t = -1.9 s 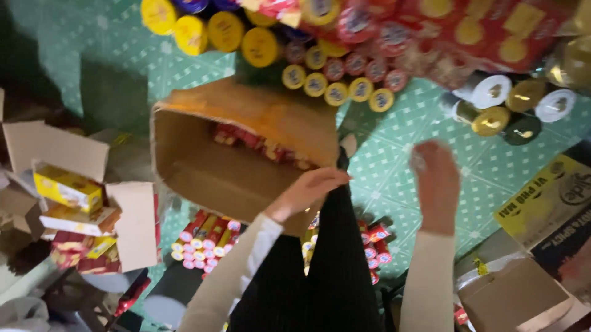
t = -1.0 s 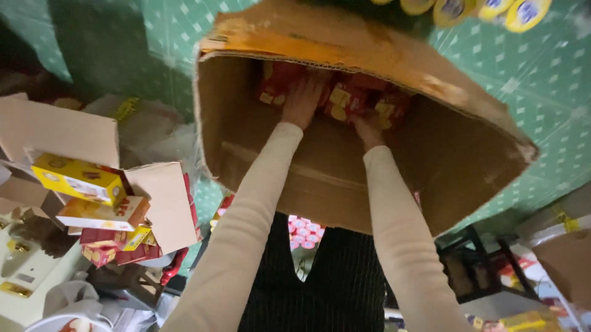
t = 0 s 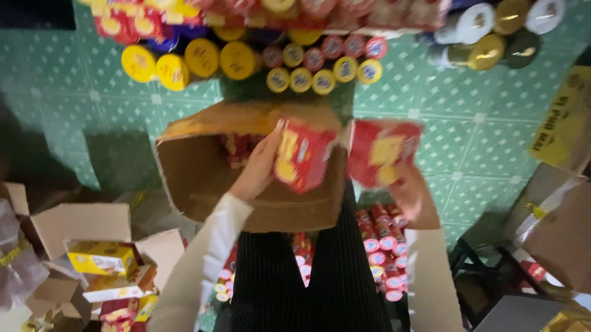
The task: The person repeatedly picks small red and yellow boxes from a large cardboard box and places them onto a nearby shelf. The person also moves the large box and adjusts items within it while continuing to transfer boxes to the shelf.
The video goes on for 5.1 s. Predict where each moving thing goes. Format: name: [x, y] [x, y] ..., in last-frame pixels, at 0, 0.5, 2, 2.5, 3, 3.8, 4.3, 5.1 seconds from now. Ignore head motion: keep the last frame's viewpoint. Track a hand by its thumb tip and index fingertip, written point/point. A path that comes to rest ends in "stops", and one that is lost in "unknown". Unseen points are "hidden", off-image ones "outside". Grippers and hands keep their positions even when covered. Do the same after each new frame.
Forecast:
red Cosy Marie biscuit box: [302, 155] outside hidden hidden hidden hidden hidden outside
red Cosy Marie biscuit box: [383, 154] outside hidden hidden hidden hidden hidden outside
red Cosy Marie biscuit box: hidden hidden hidden hidden hidden [223, 151] [231, 213] outside
red Cosy Marie biscuit box: hidden hidden hidden hidden hidden [264, 159] [294, 219] outside
left hand: [278, 134]/[290, 129] outside [239, 200]/[226, 186] [242, 181]/[235, 168] [249, 137]/[243, 126] [248, 142]/[247, 134] [235, 228]/[212, 209] outside
right hand: [380, 181]/[383, 158] outside unknown

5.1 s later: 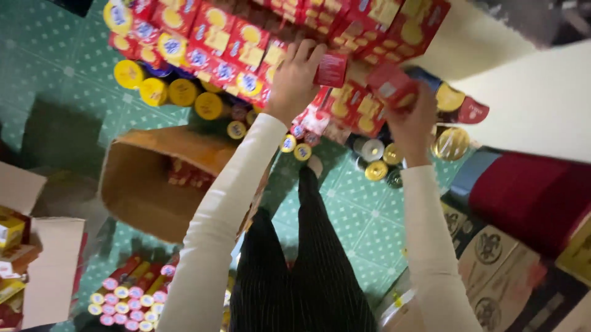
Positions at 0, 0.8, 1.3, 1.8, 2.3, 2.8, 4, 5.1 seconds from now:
red Cosy Marie biscuit box: [344, 100] [344, 100] [344, 100] [344, 100] [344, 100] [344, 100] [359, 102] hidden
red Cosy Marie biscuit box: [370, 115] [370, 115] [370, 115] [370, 115] [370, 115] [370, 115] [383, 116] hidden
red Cosy Marie biscuit box: [328, 69] [354, 46] [331, 44] [350, 49] [347, 51] [347, 55] [345, 47] [345, 47]
red Cosy Marie biscuit box: [392, 87] [381, 49] [375, 53] [382, 55] [382, 59] [380, 65] [379, 56] [379, 56]
left hand: [313, 77]/[323, 45] [342, 47]/[354, 33] [345, 88]/[353, 61] [338, 66]/[337, 38] [342, 73]/[335, 39] [341, 72]/[334, 40] [354, 101]/[357, 66] [190, 208]/[182, 200]
right hand: [387, 106]/[410, 83] [375, 81]/[382, 54] [379, 79]/[389, 61] [371, 72]/[386, 56] [390, 73]/[403, 71] [397, 77]/[400, 70] [413, 97]/[400, 102] [186, 200]/[195, 197]

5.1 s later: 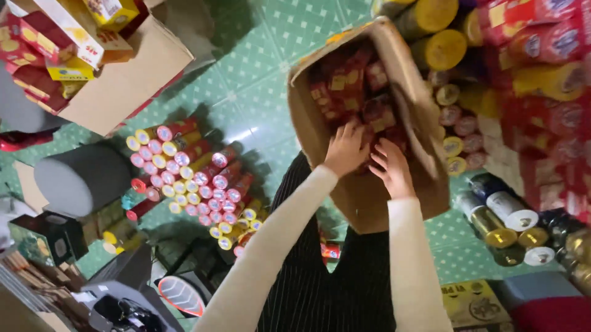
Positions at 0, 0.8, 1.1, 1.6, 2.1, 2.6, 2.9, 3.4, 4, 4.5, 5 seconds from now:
red Cosy Marie biscuit box: hidden [357, 68] [383, 85] outside outside outside outside outside outside stops
red Cosy Marie biscuit box: hidden [354, 127] [368, 146] [559, 244] outside outside outside outside stops
left hand: [368, 149]/[362, 131] [354, 79]/[351, 63] [384, 102]/[371, 75] [590, 180]/[585, 135] outside outside outside outside outside [411, 158]/[413, 144] [367, 126]/[364, 121]
right hand: [384, 144]/[382, 142] [364, 120]/[373, 128] [382, 147]/[395, 142] [586, 274]/[582, 271] outside outside outside outside outside [509, 190]/[511, 176] [378, 144]/[380, 143]

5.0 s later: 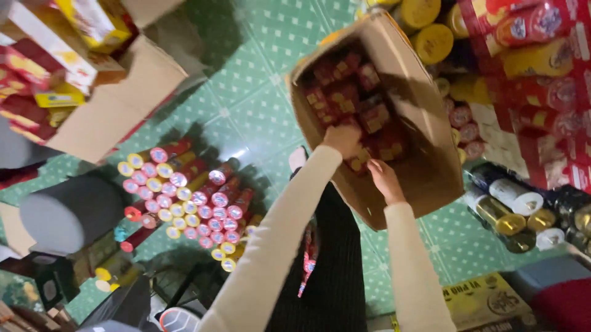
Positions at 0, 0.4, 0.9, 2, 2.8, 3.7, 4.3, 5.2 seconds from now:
red Cosy Marie biscuit box: hidden hidden hidden [521, 52] outside outside outside outside
red Cosy Marie biscuit box: hidden hidden [344, 114] [495, 139] outside outside outside outside
left hand: [355, 148]/[351, 143] [331, 112]/[329, 105] [321, 115]/[321, 96] [524, 57]/[466, 56] outside outside outside outside
right hand: [368, 165]/[370, 163] [368, 147]/[373, 147] [345, 119]/[358, 109] [516, 165]/[538, 160] outside outside outside [407, 159]/[411, 161]

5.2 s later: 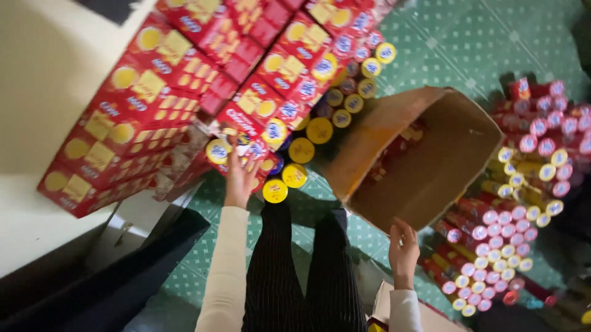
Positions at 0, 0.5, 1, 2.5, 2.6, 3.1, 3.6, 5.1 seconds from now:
red Cosy Marie biscuit box: hidden hidden hidden [270, 151] [229, 152] [179, 130] [178, 118] [178, 118]
red Cosy Marie biscuit box: hidden hidden hidden [362, 145] [320, 132] [199, 96] [207, 87] [207, 87]
left hand: [234, 151]/[238, 144] [395, 184]/[385, 171] [410, 136]/[390, 135] [248, 166]/[247, 151] [202, 167]/[184, 157] [166, 146]/[140, 124] [162, 133]/[143, 132] [386, 159]/[375, 156]
right hand: [394, 230]/[394, 221] [449, 185]/[447, 179] [419, 126]/[407, 136] [362, 169]/[362, 153] [298, 165]/[313, 132] [183, 107]/[149, 90] [183, 121]/[192, 100] [371, 145]/[379, 144]

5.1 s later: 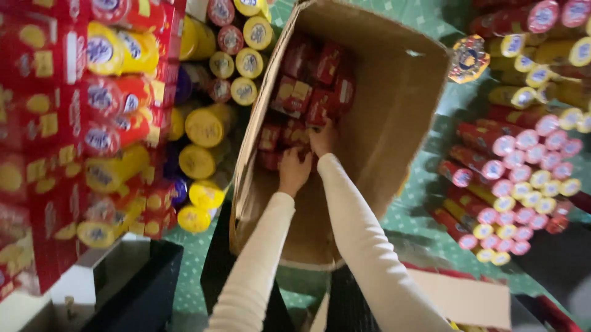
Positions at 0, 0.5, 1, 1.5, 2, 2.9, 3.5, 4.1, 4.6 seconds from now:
red and white ChocoPie box: hidden [312, 120] [318, 163] outside outside outside outside hidden hidden
left hand: [310, 153]/[301, 150] [302, 149]/[294, 153] [295, 160]/[299, 162] outside outside [0, 281]/[25, 272] [185, 296]/[186, 274] [266, 204]/[265, 185] [270, 149]/[256, 130]
right hand: [308, 127]/[320, 120] [303, 124]/[327, 121] [340, 156]/[363, 142] outside [20, 328]/[49, 288] outside [287, 268]/[289, 246] [293, 155]/[295, 147] [281, 160]/[293, 154]

